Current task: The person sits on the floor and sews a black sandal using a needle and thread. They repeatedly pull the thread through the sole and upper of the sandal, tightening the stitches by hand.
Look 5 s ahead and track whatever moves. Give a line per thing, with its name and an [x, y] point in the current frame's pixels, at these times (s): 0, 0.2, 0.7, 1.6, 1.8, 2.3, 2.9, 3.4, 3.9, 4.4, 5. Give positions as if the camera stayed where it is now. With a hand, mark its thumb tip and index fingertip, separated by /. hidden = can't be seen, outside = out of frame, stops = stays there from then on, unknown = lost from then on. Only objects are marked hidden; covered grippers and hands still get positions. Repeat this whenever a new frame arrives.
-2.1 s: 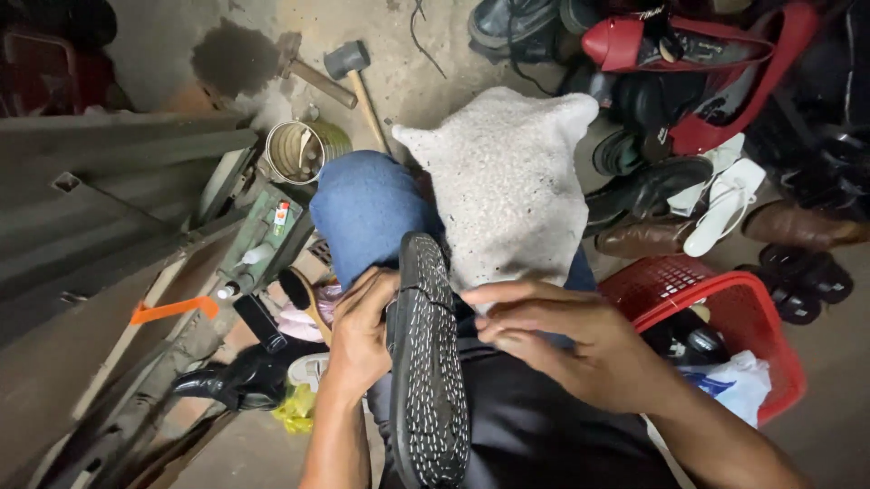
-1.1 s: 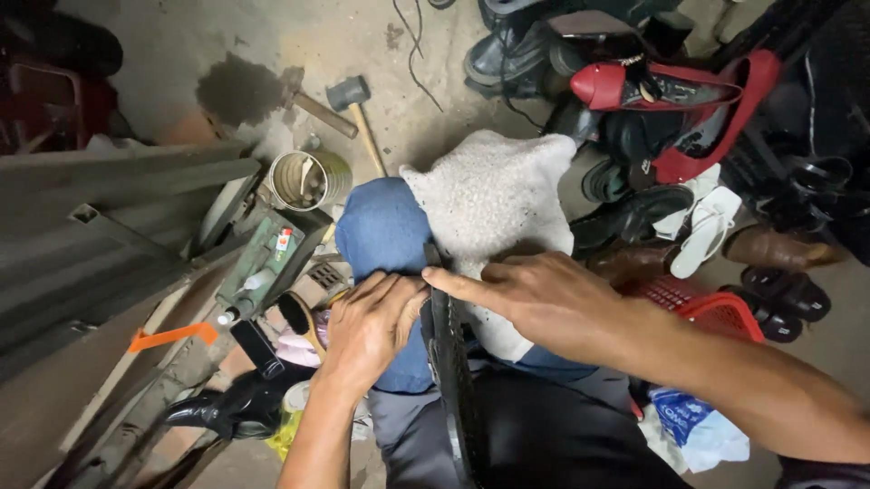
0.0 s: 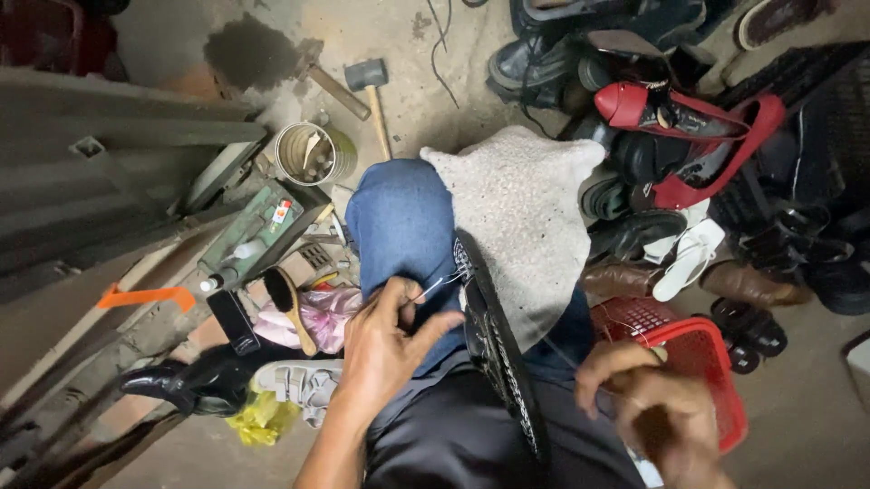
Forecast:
black sandal with white stitching: [495, 346] [502, 344] [522, 317] [521, 293] [543, 298] [561, 296] [495, 324] [488, 331] [495, 321] [494, 324] [505, 318]
sewing awl needle with wooden handle: [413, 302] [418, 303] [452, 288] [414, 310] [442, 298] [445, 278] [369, 301] [392, 325] [445, 283] [443, 280] hidden
white sewing thread: [440, 283] [442, 285] [459, 272] [435, 278] [445, 264] [469, 257] [429, 279] [437, 274] [463, 302] [515, 273] [458, 302]
left hand: [457, 321]/[417, 300] [427, 312]/[424, 301] [435, 283]/[450, 267] [420, 297]/[399, 322] [448, 293]/[428, 293] [461, 274]/[464, 271] [387, 296]/[392, 301] [386, 333]/[401, 346] [454, 299]/[450, 269] [438, 289]/[447, 277] [458, 300]/[471, 259]
right hand: [673, 458]/[620, 436] [507, 480]/[527, 343] [578, 383]/[573, 333] [575, 347]/[590, 364] [618, 336]/[646, 388] [643, 343]/[659, 403] [720, 268]/[697, 300] [510, 297]/[516, 266] [551, 298]/[558, 297] [622, 276]/[643, 283] [548, 420]/[560, 312]

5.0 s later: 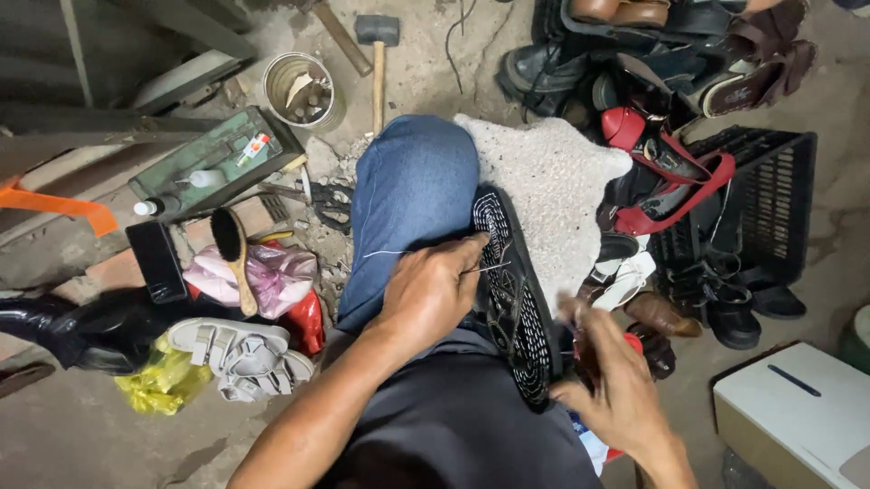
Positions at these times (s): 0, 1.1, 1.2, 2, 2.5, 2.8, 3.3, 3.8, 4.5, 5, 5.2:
black sandal with white stitching: [514, 296] [496, 270] [491, 272] [484, 279] [569, 286] [591, 283] [624, 283] [623, 283] [602, 337] [589, 343] [596, 338]
sewing awl needle with wooden handle: hidden [479, 260] [476, 259] [469, 258] [420, 235] [454, 238] [562, 269] [557, 270] [543, 263] [524, 265] [517, 265]
white sewing thread: [483, 269] [489, 228] [484, 227] [487, 236] [482, 251] [482, 251] [482, 251] [482, 251] [482, 251] [482, 251] [526, 256]
left hand: [469, 271]/[488, 233] [459, 264]/[470, 246] [451, 263]/[461, 258] [439, 266]/[459, 262] [434, 243]/[432, 208] [447, 274]/[450, 234] [539, 301]/[564, 277] [533, 301]/[560, 273] [502, 297]/[543, 262] [495, 290]/[534, 265] [500, 292]/[513, 275]
right hand: [557, 394]/[563, 298] [498, 378]/[533, 374] [501, 380]/[546, 377] [557, 323]/[551, 308] [665, 317]/[645, 295] [687, 302]/[662, 283] [735, 300]/[697, 272] [732, 305]/[698, 277] [583, 338]/[598, 294] [556, 347]/[603, 297] [568, 368]/[616, 309]

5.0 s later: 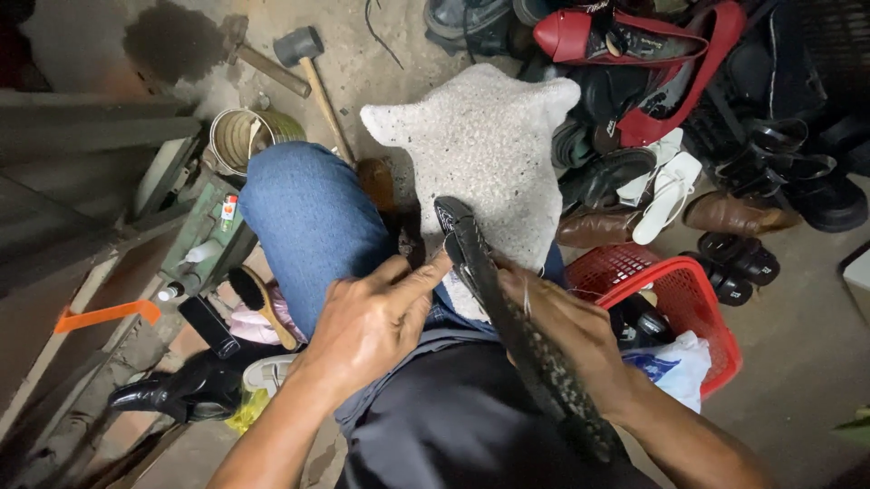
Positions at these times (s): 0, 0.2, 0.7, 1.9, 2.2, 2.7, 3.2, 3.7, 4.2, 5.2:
black sandal with white stitching: [521, 326] [502, 330] [441, 360] [427, 301] [419, 292] [408, 284] [416, 258] [429, 275] [453, 263] [487, 250]
sewing awl needle with wooden handle: [441, 257] [437, 259] [425, 264] [374, 253] [361, 250] [317, 253] [329, 242] [305, 297] [324, 270] [396, 258]
white sewing thread: [525, 292] [537, 271] [566, 220] [424, 255] [412, 233] [433, 276] [356, 221] [358, 252] [363, 227] [396, 225]
left hand: [420, 293]/[452, 253] [428, 292]/[439, 269] [391, 293]/[409, 278] [391, 244]/[378, 265] [387, 255]/[341, 276] [355, 253]/[312, 269] [380, 241]/[321, 237] [342, 286]/[303, 300] [347, 254]/[343, 257] [386, 237]/[372, 256]
right hand: [498, 335]/[514, 276] [490, 365]/[504, 296] [604, 211]/[648, 207] [431, 251]/[392, 193] [436, 248]/[407, 194] [489, 357]/[514, 355] [448, 337]/[438, 258] [447, 346]/[462, 256] [489, 333]/[495, 289] [552, 286]/[562, 306]

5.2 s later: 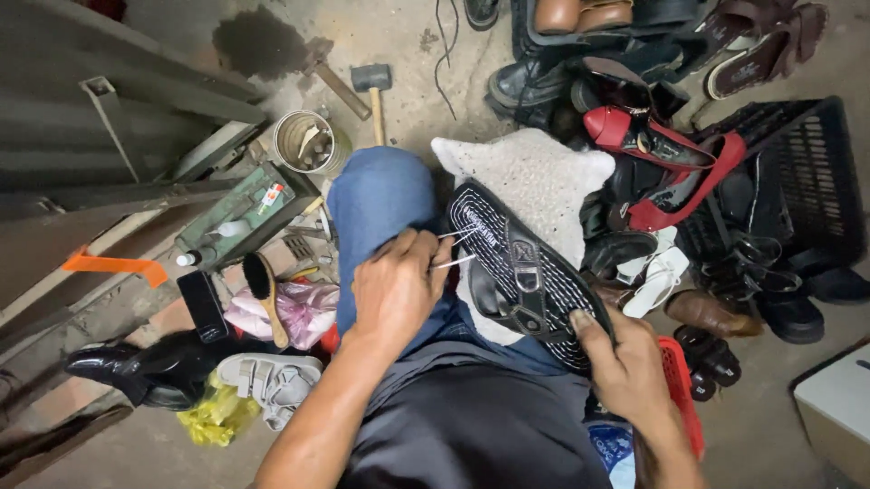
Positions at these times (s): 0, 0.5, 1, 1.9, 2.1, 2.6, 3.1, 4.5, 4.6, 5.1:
black sandal with white stitching: [525, 277] [536, 278] [427, 296] [457, 295] [460, 293] [459, 295] [463, 305] [577, 272] stops
sewing awl needle with wooden handle: [451, 264] [454, 247] [363, 288] [426, 282] [435, 277] [432, 279] [442, 281] [520, 253] [521, 253] [527, 249]
white sewing thread: [458, 235] [466, 221] [387, 262] [479, 277] [481, 253] [450, 248] [508, 270] hidden hidden hidden
left hand: [449, 243]/[429, 258] [466, 245]/[463, 244] [364, 253]/[367, 256] [427, 277]/[426, 273] [430, 274]/[422, 280] [433, 273]/[422, 283] [441, 270]/[429, 290] [488, 294]/[509, 263] [491, 293]/[511, 262] [499, 289]/[519, 257]
right hand: [581, 317]/[583, 339] [592, 320]/[597, 351] [544, 344]/[554, 362] [535, 287]/[535, 332] [474, 351]/[495, 259] [541, 310]/[536, 322] [546, 278]/[554, 316] [665, 294]/[650, 279] stops

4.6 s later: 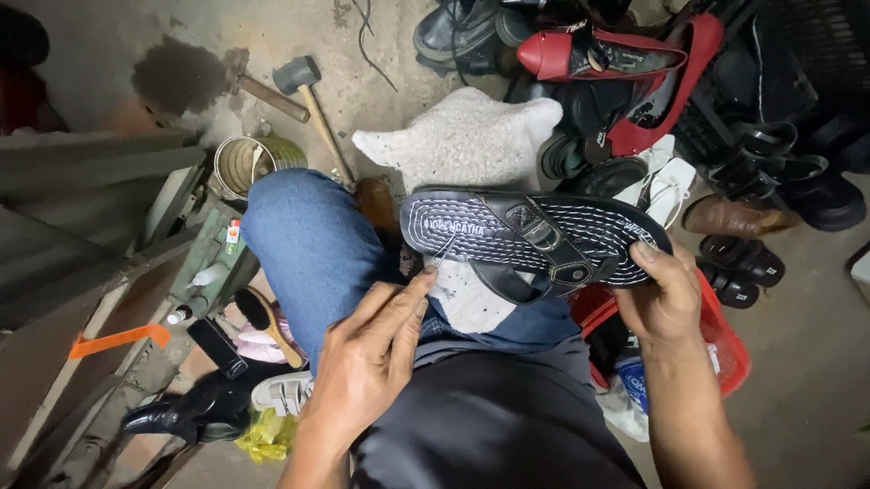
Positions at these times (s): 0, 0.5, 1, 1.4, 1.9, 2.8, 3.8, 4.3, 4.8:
black sandal with white stitching: [533, 244] [536, 244] [539, 241] [539, 266] [478, 305] [404, 351] [391, 356] [407, 320] [427, 317]
sewing awl needle with wooden handle: [440, 258] [448, 252] [452, 250] [445, 245] [413, 260] [370, 280] [378, 279] [336, 295] [302, 309]
white sewing thread: hidden hidden hidden hidden [486, 293] [431, 256] [379, 281] [401, 280] [341, 285]
left hand: [418, 311]/[430, 272] [427, 303]/[439, 263] [431, 299]/[443, 261] [414, 292]/[438, 255] [406, 279]/[431, 252] [347, 304]/[361, 292] [348, 303]/[351, 314] [377, 283]/[368, 293] [353, 307]/[304, 312]
right hand: [636, 249]/[614, 234] [636, 250]/[612, 235] [640, 247]/[615, 234] [556, 316]/[556, 258] [475, 376]/[495, 283] [496, 233]/[502, 201] [416, 294]/[384, 281] [421, 290]/[388, 254] [464, 288]/[435, 271]

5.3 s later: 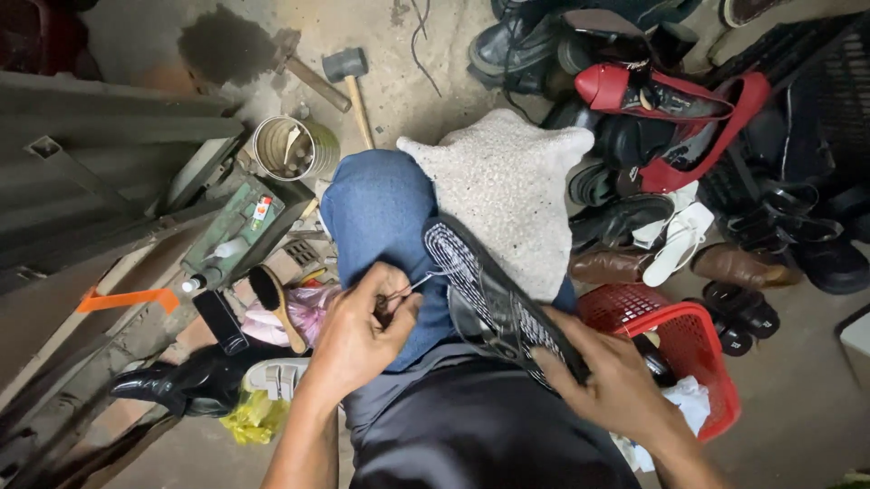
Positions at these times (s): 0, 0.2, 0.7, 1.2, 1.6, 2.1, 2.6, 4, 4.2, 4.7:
black sandal with white stitching: [500, 302] [497, 307] [511, 310] [508, 309] [464, 304] [464, 314] [464, 312] [516, 296] stops
sewing awl needle with wooden handle: [398, 296] [426, 308] [439, 294] [451, 280] [406, 327] [355, 305] [387, 312] [442, 286] [438, 291] [438, 283]
white sewing thread: [440, 273] [441, 285] [454, 274] [467, 263] [430, 275] [413, 273] [504, 321] [450, 253] [455, 264] [460, 239]
left hand: [414, 301]/[401, 299] [418, 316]/[422, 311] [445, 329]/[444, 328] [460, 277]/[464, 268] [421, 311]/[410, 339] [390, 284]/[378, 301] [432, 307]/[430, 309] [434, 269]/[431, 256] [444, 280]/[438, 276] [467, 283]/[463, 208]
right hand: [538, 358]/[540, 310] [534, 357]/[530, 316] [550, 358]/[545, 319] [544, 364]/[545, 317] [480, 361]/[486, 314] [518, 344]/[506, 338] [543, 347]/[549, 372] [571, 344]/[556, 293] stops

